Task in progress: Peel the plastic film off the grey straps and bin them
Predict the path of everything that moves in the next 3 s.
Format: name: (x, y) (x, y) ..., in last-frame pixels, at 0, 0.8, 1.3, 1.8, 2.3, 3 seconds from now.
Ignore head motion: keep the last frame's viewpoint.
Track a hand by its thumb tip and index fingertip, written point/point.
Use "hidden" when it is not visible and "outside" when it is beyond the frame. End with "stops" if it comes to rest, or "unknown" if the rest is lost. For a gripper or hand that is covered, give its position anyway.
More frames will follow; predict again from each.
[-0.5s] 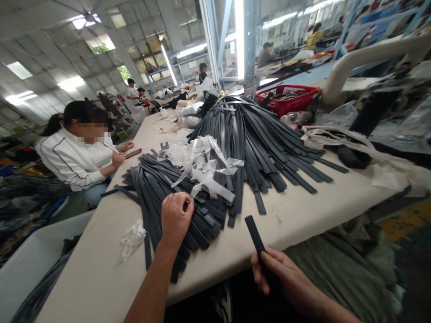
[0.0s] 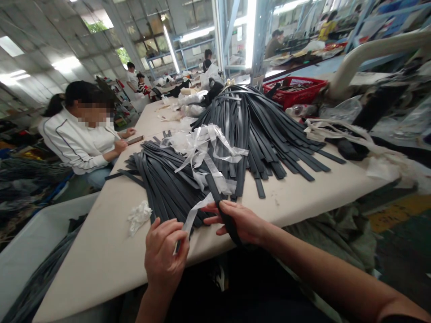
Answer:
grey strap: (228, 220) (214, 221) (218, 211) (221, 215) (220, 220) (218, 216)
clear plastic film sleeve: (195, 213) (189, 240) (186, 218) (199, 220) (195, 221) (182, 214)
left hand: (183, 232)/(186, 235) (156, 242)/(170, 227) (177, 232)/(178, 236) (192, 250)/(196, 242) (191, 217)/(204, 223) (177, 229)/(178, 225)
right hand: (217, 201)/(207, 207) (192, 214)/(186, 226) (195, 196)/(188, 204) (194, 191)/(193, 198) (191, 202)/(188, 213) (198, 202)/(193, 206)

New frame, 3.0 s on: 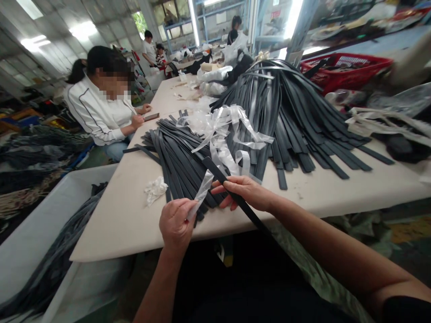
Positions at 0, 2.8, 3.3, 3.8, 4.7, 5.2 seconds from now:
grey strap: (239, 200) hidden hidden hidden (170, 226) (170, 225)
clear plastic film sleeve: (201, 193) hidden hidden hidden (172, 235) (172, 233)

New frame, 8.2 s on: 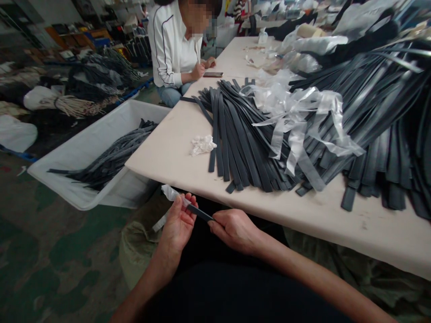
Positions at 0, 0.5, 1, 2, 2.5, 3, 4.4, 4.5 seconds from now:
grey strap: (204, 215) (201, 213) (202, 213) (187, 207) (191, 216) (190, 215) (198, 220) (200, 219)
clear plastic film sleeve: (170, 196) (174, 197) (168, 201) (149, 211) (174, 207) (168, 202) (187, 213) (189, 213)
left hand: (180, 196)/(181, 197) (183, 198)/(183, 200) (176, 206)/(176, 202) (180, 206)/(185, 203) (171, 209)/(175, 209) (174, 209)/(177, 209) (193, 218)/(194, 219) (196, 220)/(198, 221)
right hand: (210, 223)/(219, 235) (207, 220)/(214, 233) (213, 216)/(202, 206) (204, 212)/(201, 212) (198, 222)/(200, 231) (199, 221)/(206, 230) (206, 225)/(211, 233) (210, 226)/(214, 233)

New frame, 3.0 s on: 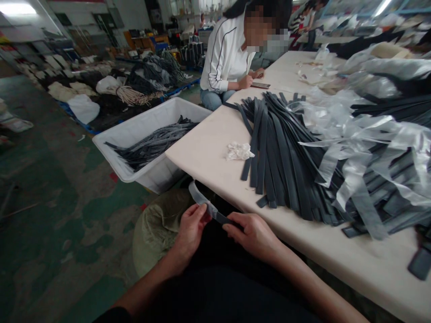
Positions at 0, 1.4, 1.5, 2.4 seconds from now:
grey strap: (219, 216) (225, 223) (227, 223) (207, 238)
clear plastic film sleeve: (201, 197) (216, 213) (217, 213) (204, 234)
left hand: (206, 205)/(206, 207) (223, 221)/(221, 221) (225, 223)/(224, 225) (177, 200)/(180, 195)
right hand: (226, 225)/(232, 236) (232, 231)/(235, 241) (236, 233)/(238, 243) (244, 281)/(243, 276)

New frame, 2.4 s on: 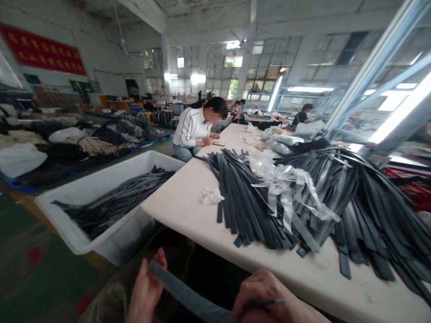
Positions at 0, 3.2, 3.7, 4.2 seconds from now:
right hand: outside (210, 149)/(208, 148) (284, 237)/(281, 220) (373, 285)/(363, 272)

